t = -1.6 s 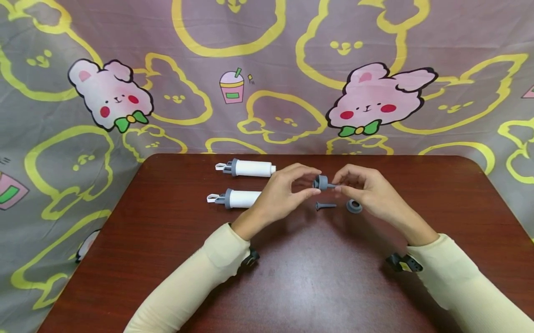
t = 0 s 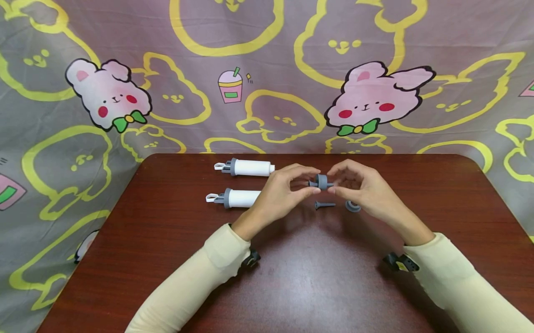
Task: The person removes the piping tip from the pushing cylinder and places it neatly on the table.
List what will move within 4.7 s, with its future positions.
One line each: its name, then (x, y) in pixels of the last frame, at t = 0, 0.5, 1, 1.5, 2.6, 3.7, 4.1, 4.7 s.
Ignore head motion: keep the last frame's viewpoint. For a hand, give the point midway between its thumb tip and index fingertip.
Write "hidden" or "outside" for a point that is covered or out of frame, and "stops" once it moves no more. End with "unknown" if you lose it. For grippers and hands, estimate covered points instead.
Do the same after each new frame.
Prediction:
gray piping nozzle: (318, 185) (319, 184) (319, 184) (318, 184) (317, 181) (324, 169) stops
gray ring cap: (323, 182) (325, 182) (325, 182) (328, 182) (334, 179) (343, 172) (346, 170) (348, 171)
left hand: (320, 183) (323, 183) (323, 183) (320, 183) (317, 181) (321, 168) (322, 169) (319, 172)
right hand: (329, 183) (326, 183) (326, 183) (329, 182) (335, 179) (344, 173) (348, 171) (350, 170)

